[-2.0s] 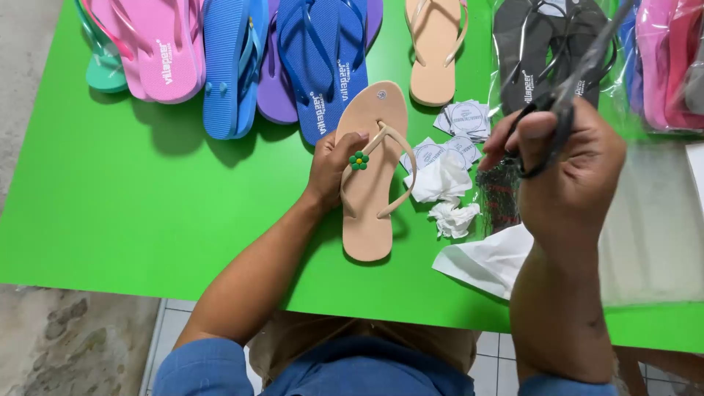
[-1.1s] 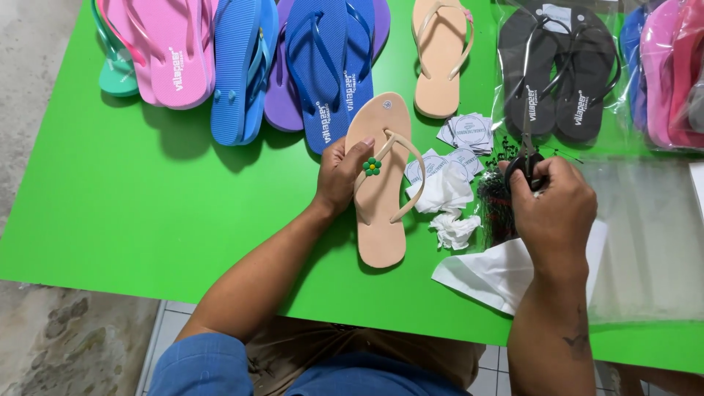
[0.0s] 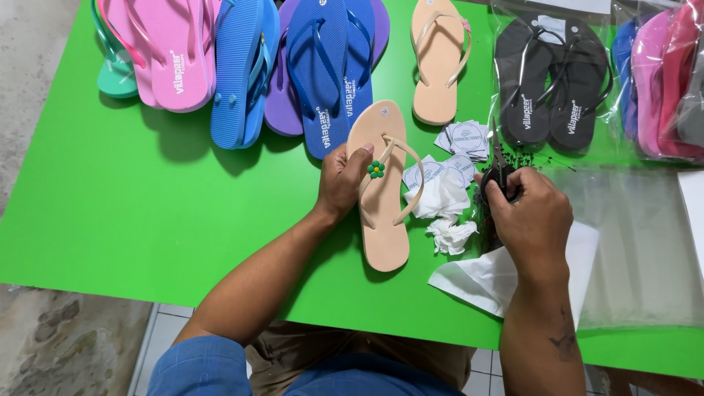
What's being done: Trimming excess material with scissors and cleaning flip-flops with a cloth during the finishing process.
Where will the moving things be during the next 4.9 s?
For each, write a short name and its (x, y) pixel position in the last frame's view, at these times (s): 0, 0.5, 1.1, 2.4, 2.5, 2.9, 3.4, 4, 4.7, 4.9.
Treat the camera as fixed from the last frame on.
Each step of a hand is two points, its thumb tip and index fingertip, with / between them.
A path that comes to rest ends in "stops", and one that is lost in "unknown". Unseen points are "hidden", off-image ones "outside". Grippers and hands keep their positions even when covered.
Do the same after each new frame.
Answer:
beige flip-flop with green flower: (382, 185) (383, 187) (382, 187) (384, 204) (385, 205) (412, 169) (423, 145) (414, 150) (406, 147) (406, 147)
black-handled scissors: (498, 165) (523, 172) (526, 197) (553, 215) stops
crumpled white tissue: (451, 236) (451, 236) (451, 236) (450, 233) (449, 232) (496, 148) (463, 127) (468, 154) (473, 121) (455, 132)
left hand: (367, 147)/(364, 168) (369, 148)/(366, 167) (369, 148)/(366, 166) (376, 156)/(376, 173) (379, 157)/(379, 174) (416, 126)/(423, 134) (440, 101)/(437, 116) (428, 94)/(433, 107) (423, 91)/(423, 96) (424, 93)/(425, 92)
right hand: (489, 181)/(509, 192) (507, 186)/(530, 207) (530, 202)/(524, 195) (448, 240)/(455, 217) (450, 236)/(451, 222) (508, 148)/(498, 131) (466, 111)/(456, 143) (476, 109)/(457, 138) (482, 102)/(460, 108) (457, 115)/(436, 140)

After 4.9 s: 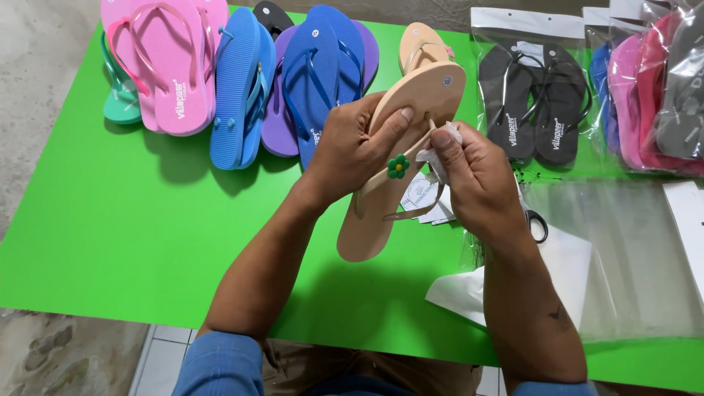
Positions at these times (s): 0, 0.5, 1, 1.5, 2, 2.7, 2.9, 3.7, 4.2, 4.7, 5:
beige flip-flop with green flower: (394, 163) (365, 126) (368, 110) (376, 116) (382, 118) (407, 128) (425, 142) (424, 177) (413, 177) (413, 187) (409, 188)
crumpled white tissue: (440, 148) (423, 151) (460, 152) (451, 153) (471, 125) (472, 118) (477, 131) (491, 120) (500, 114) (464, 128) (457, 136)
left hand: (408, 113)/(410, 112) (331, 66)/(343, 86) (341, 62)/(387, 61) (357, 69)/(397, 80) (373, 76)/(402, 82) (396, 102)/(413, 69) (429, 112)/(442, 74) (439, 123)/(470, 129) (424, 107)/(461, 124) (435, 114)/(469, 127) (432, 114)/(465, 145)
right hand: (439, 132)/(422, 156) (410, 151)/(410, 159) (421, 150)/(441, 163) (407, 154)/(416, 159) (475, 113)/(465, 109) (481, 112)/(492, 103) (471, 114)/(471, 111) (478, 110)/(465, 168) (504, 106)/(519, 83) (446, 127)/(467, 115) (433, 134)/(453, 123)

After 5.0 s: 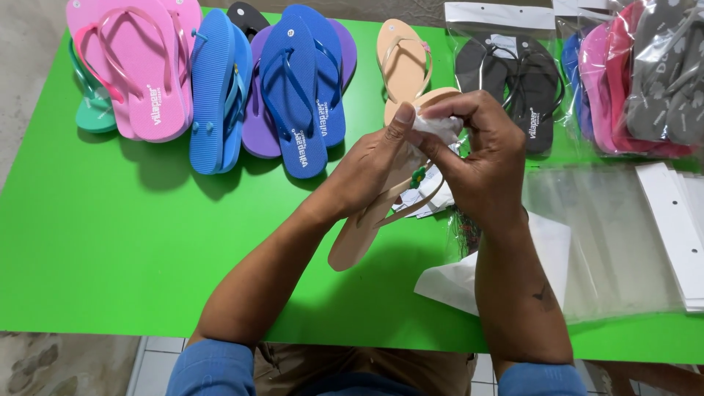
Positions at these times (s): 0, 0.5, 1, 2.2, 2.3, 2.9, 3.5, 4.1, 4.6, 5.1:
beige flip-flop with green flower: (391, 183) (391, 162) (391, 162) (368, 139) (364, 133) (353, 124) (365, 127) (339, 113) (332, 111) (375, 141)
crumpled white tissue: (436, 130) (456, 112) (462, 110) (407, 144) (384, 156) (386, 155) (383, 156) (382, 157) (383, 155) (464, 108)
left hand: (407, 109)/(443, 138) (376, 84)/(433, 128) (379, 87)/(430, 128) (342, 77)/(385, 62) (336, 75)/(367, 56) (314, 74)/(371, 76) (312, 74)/(386, 86) (262, 65)/(340, 58) (255, 69)/(325, 51) (334, 82)/(400, 93)
right hand: (410, 128)/(429, 116) (436, 115)/(470, 96) (450, 105)/(465, 97) (400, 152)/(415, 132) (371, 165)/(384, 146) (374, 166)/(377, 147) (373, 157)/(385, 143) (380, 158)/(386, 146) (370, 159)/(386, 140) (450, 103)/(474, 99)

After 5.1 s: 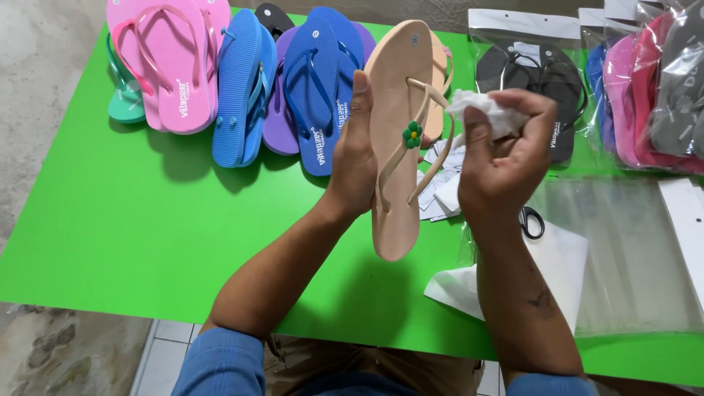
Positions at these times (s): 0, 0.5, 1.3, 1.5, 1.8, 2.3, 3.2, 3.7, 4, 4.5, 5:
beige flip-flop with green flower: (396, 141) (391, 147) (363, 116) (366, 119) (374, 122) (392, 130) (417, 166) (411, 182) (411, 184) (412, 176) (410, 173)
crumpled white tissue: (486, 112) (446, 162) (459, 146) (448, 158) (447, 160) (496, 136) (518, 120) (462, 136) (462, 132) (493, 118) (514, 108)
left hand: (360, 81)/(423, 95) (351, 66)/(412, 64) (296, 59)/(363, 47) (305, 60)/(374, 56) (317, 61)/(400, 93) (362, 72)/(416, 80) (414, 104)/(458, 131) (430, 109)/(465, 135) (432, 110)/(468, 146) (416, 93)/(466, 139) (411, 92)/(460, 133)
right hand: (473, 106)/(497, 103) (449, 160)/(423, 145) (434, 129)/(442, 162) (403, 152)/(417, 158) (400, 155)/(418, 158) (515, 122)/(482, 136) (554, 90)/(503, 124) (438, 133)/(449, 119) (445, 135)/(464, 120) (477, 114)/(504, 102) (502, 92)/(528, 91)

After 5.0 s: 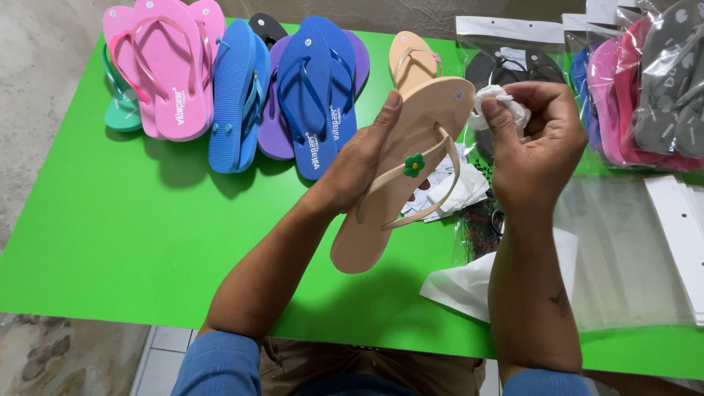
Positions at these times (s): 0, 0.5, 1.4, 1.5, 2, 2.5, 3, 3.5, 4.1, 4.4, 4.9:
beige flip-flop with green flower: (400, 174) (397, 181) (387, 162) (386, 159) (384, 170) (383, 159) (380, 140) (393, 138) (388, 115) (385, 112) (378, 93)
crumpled white tissue: (498, 110) (473, 114) (455, 119) (472, 118) (501, 102) (501, 101) (408, 154) (409, 122) (407, 138) (403, 145) (402, 153)
left hand: (398, 95)/(447, 134) (407, 105)/(451, 140) (374, 83)/(426, 105) (365, 75)/(428, 118) (363, 79)/(433, 118) (348, 72)/(421, 96) (340, 90)/(388, 68) (376, 106)/(406, 92) (365, 93)/(414, 87) (343, 89)/(416, 104) (344, 98)/(414, 105)
right hand: (486, 95)/(511, 93) (460, 113)/(485, 101) (446, 118)/(458, 110) (460, 112)/(474, 109) (497, 96)/(520, 95) (499, 95)/(520, 93) (394, 151)/(406, 129) (405, 135)/(412, 123) (396, 139)/(410, 130) (392, 147)/(405, 137) (394, 154)/(403, 145)

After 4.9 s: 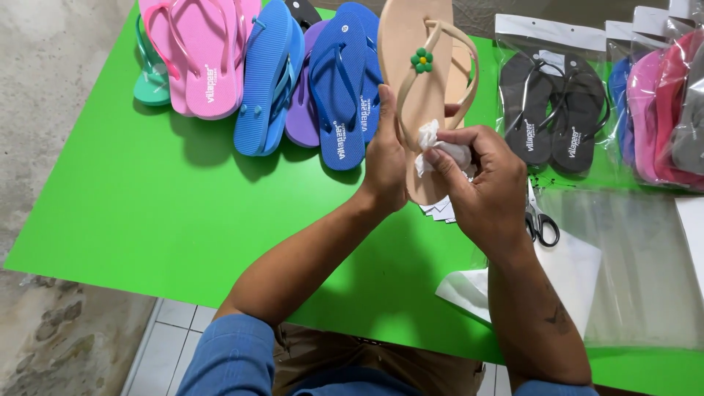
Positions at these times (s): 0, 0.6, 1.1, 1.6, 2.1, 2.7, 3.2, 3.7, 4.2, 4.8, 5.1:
beige flip-flop with green flower: (420, 86) (399, 63) (396, 62) (400, 65) (416, 81) (423, 83) (426, 91) (387, 67) (387, 74) (427, 96) (454, 110)
crumpled white tissue: (440, 150) (439, 197) (438, 199) (444, 201) (468, 161) (450, 161) (455, 157) (474, 154) (406, 217) stops
folded white tissue: (498, 194) (498, 194) (498, 194) (498, 194) (498, 194) (498, 194) (498, 194) (498, 194) (478, 190) (499, 145) (507, 148)
left hand: (385, 88)/(456, 101) (364, 70)/(433, 72) (359, 68)/(431, 67) (356, 68)/(433, 75) (375, 71)/(443, 80) (389, 72)/(458, 105) (390, 76)/(462, 95) (337, 53)/(416, 65) (334, 48)/(416, 59) (394, 54)/(467, 95) (432, 81)/(478, 114)
right hand: (431, 150)/(442, 142) (430, 208)/(430, 194) (431, 213)/(434, 201) (440, 214)/(438, 199) (463, 167)/(473, 149) (430, 171)/(443, 155) (437, 169)/(452, 149) (458, 162)/(468, 148) (480, 182)/(515, 178) (500, 141)/(524, 139) (497, 138)/(519, 100)

